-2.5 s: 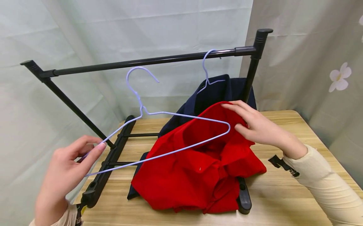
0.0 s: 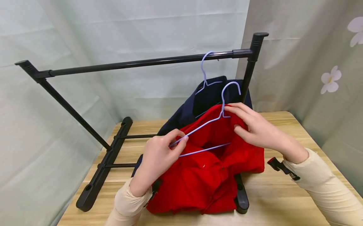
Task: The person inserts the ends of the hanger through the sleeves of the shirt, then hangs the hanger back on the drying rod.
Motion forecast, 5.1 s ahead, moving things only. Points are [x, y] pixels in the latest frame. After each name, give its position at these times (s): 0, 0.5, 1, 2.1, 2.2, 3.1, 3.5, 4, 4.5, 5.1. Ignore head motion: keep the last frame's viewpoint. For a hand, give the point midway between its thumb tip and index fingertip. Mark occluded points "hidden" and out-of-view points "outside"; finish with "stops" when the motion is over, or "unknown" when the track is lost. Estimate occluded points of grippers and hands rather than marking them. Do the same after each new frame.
light purple wire hanger: [218, 122] [223, 118] [224, 118] [227, 121] [227, 121] [227, 122] [228, 123] [231, 126] stops
left hand: [178, 139] [187, 141] [190, 140] [190, 142] [190, 142] [189, 143] [189, 144] [192, 145] [193, 145] [190, 142]
right hand: [224, 118] [224, 113] [223, 112] [233, 110] [236, 111] [242, 118] [245, 122] [244, 126] stops

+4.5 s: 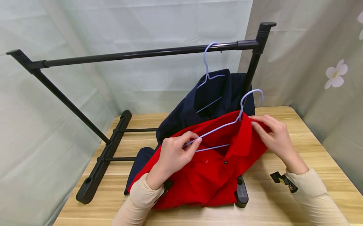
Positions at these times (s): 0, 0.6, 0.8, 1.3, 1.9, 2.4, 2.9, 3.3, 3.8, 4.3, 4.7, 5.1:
light purple wire hanger: [234, 122] [235, 121] [235, 121] [237, 121] [238, 119] [239, 119] [240, 119] [242, 118] [239, 120] [242, 119] [245, 118] [246, 118]
red collared shirt: [208, 164] [208, 164] [208, 164] [208, 164] [206, 163] [207, 165] [208, 165] [212, 165] [216, 173] [218, 173] [217, 169] [212, 165]
left hand: [194, 141] [191, 138] [187, 135] [173, 129] [174, 135] [182, 143] [192, 139] [199, 138] [215, 149] [214, 156] [204, 155] [189, 154]
right hand: [246, 122] [247, 121] [247, 121] [248, 122] [250, 121] [250, 120] [251, 120] [252, 121] [248, 123] [251, 122] [257, 122] [258, 122]

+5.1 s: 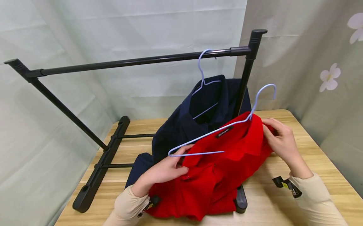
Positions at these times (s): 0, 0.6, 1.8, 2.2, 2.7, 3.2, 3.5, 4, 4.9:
light purple wire hanger: [242, 122] [244, 123] [237, 120] [237, 119] [238, 117] [237, 117] [236, 116] [235, 116] [233, 114]
red collared shirt: [209, 169] [205, 169] [204, 163] [204, 163] [205, 161] [205, 161] [206, 161] [207, 160] [209, 156]
left hand: [186, 159] [174, 152] [156, 136] [154, 135] [157, 132] [155, 132] [155, 134] [161, 135] [197, 144]
right hand: [254, 125] [255, 126] [250, 128] [251, 126] [252, 125] [251, 124] [250, 125] [248, 125] [242, 126]

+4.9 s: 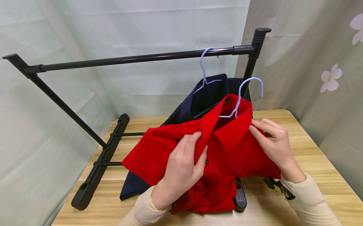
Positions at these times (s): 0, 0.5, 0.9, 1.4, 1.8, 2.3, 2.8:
light purple wire hanger: [234, 113] [236, 115] [236, 114] [235, 118] [230, 122] [225, 121] hidden
red collared shirt: [210, 156] [212, 155] [208, 157] [208, 158] [206, 162] [205, 163] hidden
left hand: [198, 143] [214, 146] [189, 137] [167, 128] [167, 135] [160, 138] unknown

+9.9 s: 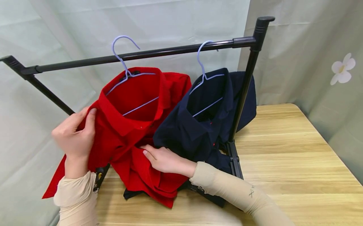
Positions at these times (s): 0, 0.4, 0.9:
light purple wire hanger: [128, 76] [145, 80] [154, 82]
red collared shirt: [129, 135] [136, 137] [144, 140]
left hand: [84, 108] [102, 109] [113, 113]

